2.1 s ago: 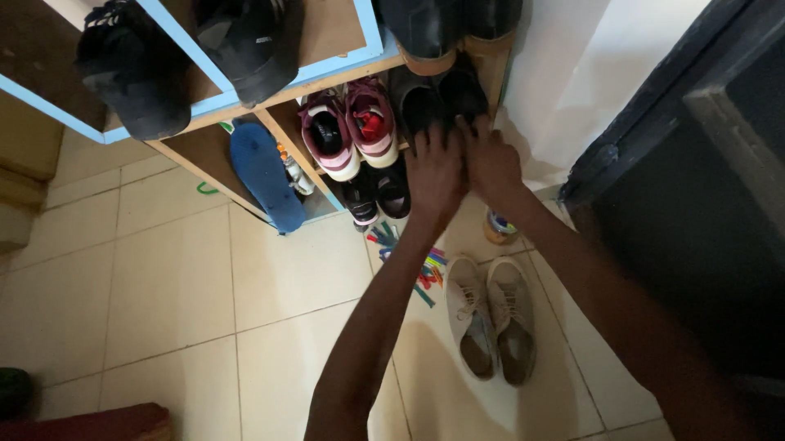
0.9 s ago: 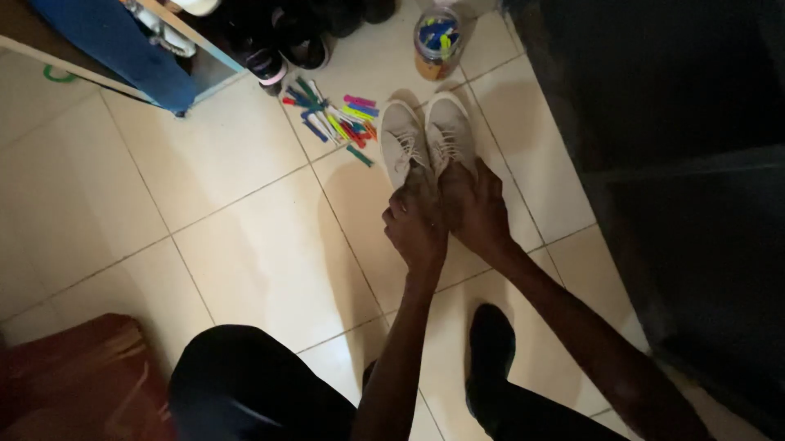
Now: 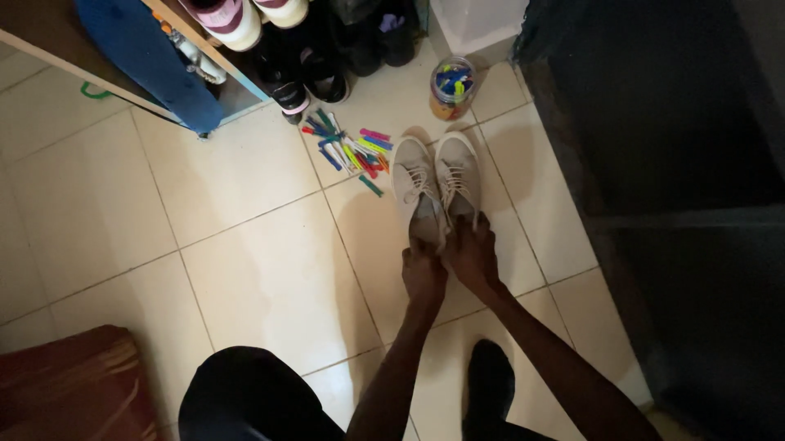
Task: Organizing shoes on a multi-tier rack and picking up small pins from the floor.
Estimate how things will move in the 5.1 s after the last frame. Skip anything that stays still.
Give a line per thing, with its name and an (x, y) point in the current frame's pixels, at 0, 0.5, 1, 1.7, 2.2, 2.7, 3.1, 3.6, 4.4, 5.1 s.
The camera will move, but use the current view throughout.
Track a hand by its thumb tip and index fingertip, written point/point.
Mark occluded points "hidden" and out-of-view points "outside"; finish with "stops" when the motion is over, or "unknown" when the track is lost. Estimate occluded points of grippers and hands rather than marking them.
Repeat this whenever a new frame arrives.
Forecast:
beige lace-up sneaker (left shoe): (418, 194) (406, 194) outside hidden hidden hidden hidden hidden hidden hidden
left hand: (438, 258)/(431, 245) (420, 269)/(416, 253) outside/(29, 417) unknown
right hand: (449, 246)/(457, 229) (445, 254)/(452, 233) outside/(125, 382) unknown

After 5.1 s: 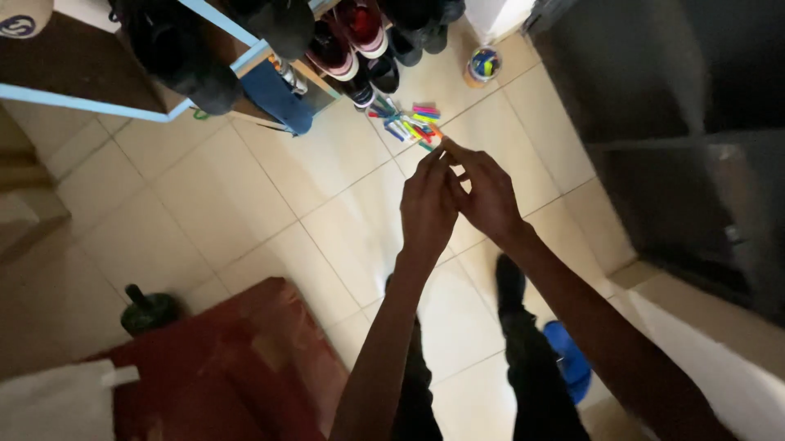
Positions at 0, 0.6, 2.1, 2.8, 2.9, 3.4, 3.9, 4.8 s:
teal clothes peg: (427, 146) (427, 146) (421, 124) (432, 121) (442, 114) (471, 80) hidden hidden
left hand: (446, 180)/(450, 151) (410, 151)/(411, 144) (420, 133)/(421, 124) (430, 123)/(424, 110) (440, 114)/(436, 100) (444, 107)/(445, 102) (412, 128)/(411, 124) (406, 160)/(403, 157)
right hand: (447, 177)/(446, 138) (427, 148)/(429, 139) (428, 141)/(430, 136) (467, 94)/(474, 89) (467, 100)/(467, 99) (479, 85)/(480, 81) (429, 148)/(433, 145) (418, 160)/(422, 156)

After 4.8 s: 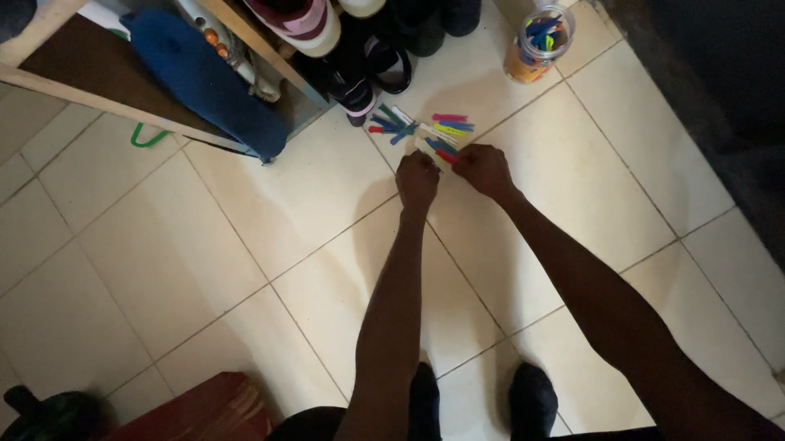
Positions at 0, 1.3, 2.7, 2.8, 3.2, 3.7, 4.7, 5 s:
red clothes peg: (446, 157) (573, 8) (553, 27) stops
white clothes peg: (417, 146) (453, 108) hidden hidden hidden hidden hidden hidden
yellow and blue clothes pegs: hidden hidden hidden (439, 163) (439, 163) (438, 154) (436, 139) (450, 121)
blue and teal clothes pegs: hidden hidden hidden (447, 143) (447, 143) (444, 141) (459, 139) (518, 58)
left hand: (433, 166)/(429, 163) (457, 117)/(444, 112) (541, 16)/(533, 8) (512, 40)/(510, 31) (436, 146)/(423, 141) (446, 167)/(424, 149) (428, 145)/(428, 128) (440, 123)/(442, 107)
right hand: (454, 166)/(460, 159) (581, 24)/(582, 20) outside (584, 32)/(576, 36) (459, 144)/(459, 134) (456, 165)/(461, 161) (473, 148)/(473, 146) (533, 78)/(531, 77)

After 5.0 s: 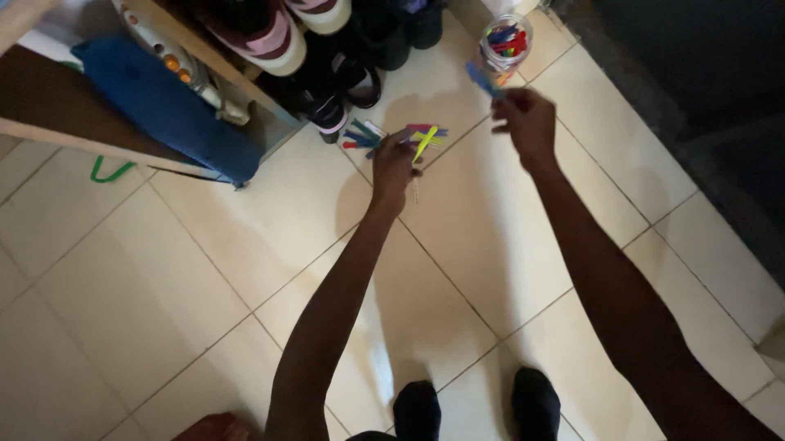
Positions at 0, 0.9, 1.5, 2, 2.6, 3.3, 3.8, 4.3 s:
yellow and blue clothes pegs: (423, 145) (491, 13) hidden hidden hidden hidden hidden hidden
neon yellow clothes peg: (424, 143) (424, 143) (424, 143) (424, 143) (433, 150) (525, 17) (509, 31) (495, 44)
white clothes peg: (406, 145) (406, 145) (406, 145) (406, 145) (409, 140) (492, 25) (488, 33) (485, 42)
left hand: (414, 147)/(415, 131) (498, 23)/(490, 10) (453, 69)/(452, 62) (419, 199)/(408, 168) (412, 151)/(405, 137) (497, 32)/(490, 24) (498, 29)/(506, 11) (376, 136)/(378, 126)
right hand: (499, 99)/(497, 98) (530, 44)/(527, 39) (485, 79)/(485, 71) (425, 157)/(428, 141) (435, 166)/(443, 154) (522, 35)/(519, 41) (525, 15)/(523, 20) (432, 135)/(434, 118)

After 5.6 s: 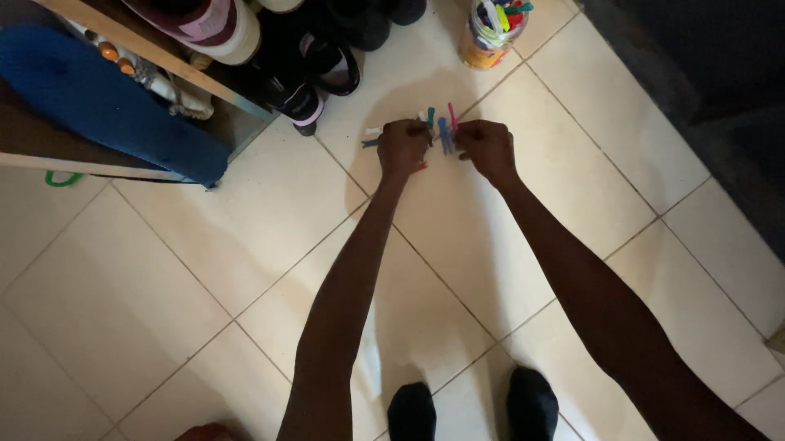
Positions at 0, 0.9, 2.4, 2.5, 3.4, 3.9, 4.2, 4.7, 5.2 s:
pink clothes peg: (453, 118) (544, 6) (544, 6) hidden hidden hidden hidden hidden hidden
blue clothes peg: (444, 135) (444, 135) (514, 43) outside outside hidden hidden hidden hidden
white clothes peg: (373, 130) (373, 130) (484, 48) (504, 25) hidden hidden hidden hidden hidden
dark green clothes peg: (370, 143) (370, 143) (370, 143) (370, 143) (370, 143) hidden hidden hidden (459, 42)
left hand: (431, 131)/(428, 139) outside (484, 63)/(476, 46) (506, 40)/(499, 20) (525, 9)/outside (493, 79)/(488, 64) (476, 121)/(473, 106) (391, 166)/(403, 135) (468, 38)/(474, 21)
right hand: (458, 134)/(456, 130) (541, 20)/(546, 18) (503, 65)/(508, 65) (523, 28)/(533, 26) (552, 41)/(562, 28) (493, 111)/(506, 101) (456, 117)/(459, 116) (418, 132)/(444, 133) (457, 105)/(463, 106)

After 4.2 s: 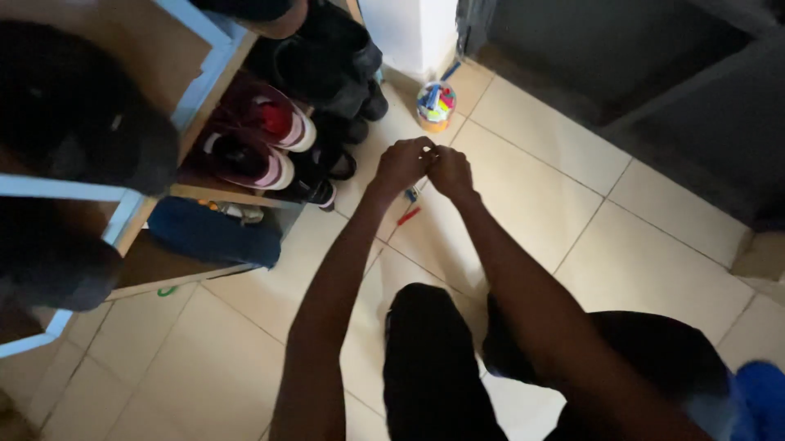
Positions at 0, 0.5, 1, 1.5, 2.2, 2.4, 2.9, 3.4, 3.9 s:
clear plastic peg jar: (435, 107) (435, 107) (435, 107) (435, 107) (435, 107) (435, 107) (435, 107) (435, 107) (450, 99)
dark green clothes peg: hidden hidden (418, 115) (432, 103) (437, 90) (437, 90) hidden hidden hidden
red clothes peg: (407, 216) (407, 216) (407, 216) (412, 208) (418, 198) (432, 179) (425, 144) hidden hidden
dark blue clothes peg: hidden hidden (419, 172) (419, 172) (419, 172) (422, 164) (429, 140) hidden hidden
translucent white clothes peg: hidden hidden hidden hidden (425, 157) (432, 133) (446, 70) hidden hidden
left hand: (435, 157)/(432, 149) (396, 200)/(399, 177) (420, 114)/(421, 105) (424, 116)/(422, 112) (410, 191)/(408, 186) (420, 172)/(420, 163) (422, 141)/(421, 139) (451, 77)/(447, 68) (456, 104)/(438, 62)
right hand: (427, 158)/(430, 157) (408, 173)/(426, 170) (427, 151)/(431, 150) (445, 80)/(459, 67) (426, 163)/(431, 154) (432, 143)/(439, 136) (442, 82)/(452, 75) (473, 44)/(476, 44) (468, 77)/(470, 71)

